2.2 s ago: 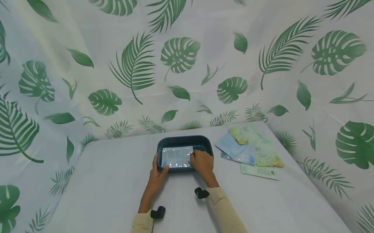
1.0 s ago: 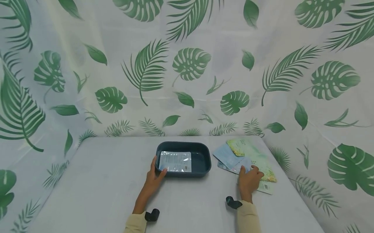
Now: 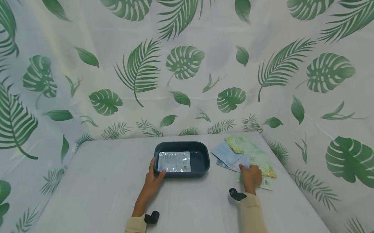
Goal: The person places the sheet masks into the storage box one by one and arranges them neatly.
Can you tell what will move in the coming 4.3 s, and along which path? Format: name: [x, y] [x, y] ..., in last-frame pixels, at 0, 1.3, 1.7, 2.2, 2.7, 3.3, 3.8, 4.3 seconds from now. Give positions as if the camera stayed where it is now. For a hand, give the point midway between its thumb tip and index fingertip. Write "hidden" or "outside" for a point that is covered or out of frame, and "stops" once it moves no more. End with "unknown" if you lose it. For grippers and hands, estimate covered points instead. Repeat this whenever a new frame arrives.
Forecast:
blue floral sheet mask packet: [236, 163] [251, 173] [246, 175] [244, 180] [227, 161] [178, 161] [175, 162] [174, 162]
right hand: [253, 166] [277, 176] [268, 178] [263, 178] [246, 159] [200, 154] [197, 157] [196, 163]

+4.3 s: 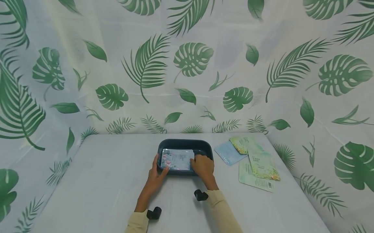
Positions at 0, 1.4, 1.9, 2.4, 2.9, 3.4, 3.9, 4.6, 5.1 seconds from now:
right hand: [200, 161] [200, 158] [199, 158] [199, 157] [200, 156] [199, 156] [199, 157] [199, 158] [209, 153]

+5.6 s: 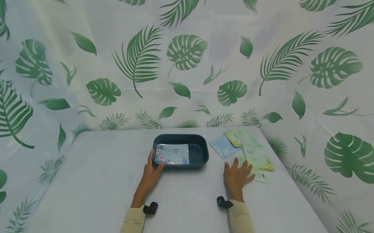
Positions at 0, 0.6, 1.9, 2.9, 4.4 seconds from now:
pale green sheet mask packet with printed text: [251, 170] [251, 171] [230, 182] [226, 188] [196, 152]
right hand: [238, 160] [240, 163] [237, 173] [242, 174] [216, 145]

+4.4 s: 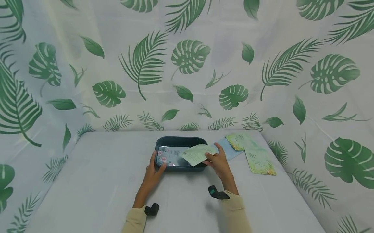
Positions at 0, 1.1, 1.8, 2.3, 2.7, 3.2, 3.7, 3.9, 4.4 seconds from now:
pale green sheet mask packet with printed text: [198, 154] [174, 156] stops
right hand: [217, 148] [194, 157] [195, 159] [194, 158] stops

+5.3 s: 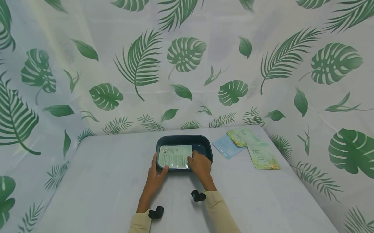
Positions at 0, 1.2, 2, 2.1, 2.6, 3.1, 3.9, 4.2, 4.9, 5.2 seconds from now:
green sheet mask packet with yellow flowers: [263, 156] [263, 156] [262, 154] [263, 155] [264, 155] [268, 157] [243, 145] [207, 145] [178, 156] [177, 157]
right hand: [197, 156] [198, 153] [261, 157] [268, 160] [274, 162] [283, 165] [261, 147] [227, 141] [200, 148] [200, 151]

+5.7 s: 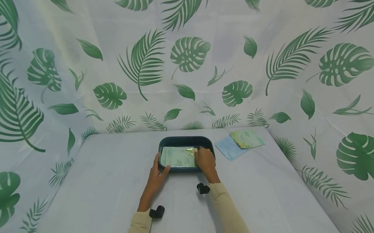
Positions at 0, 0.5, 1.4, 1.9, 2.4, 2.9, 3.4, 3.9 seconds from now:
right hand: [203, 154] [202, 155] [201, 156] [201, 157] [204, 147] [233, 147] [249, 150] [248, 145]

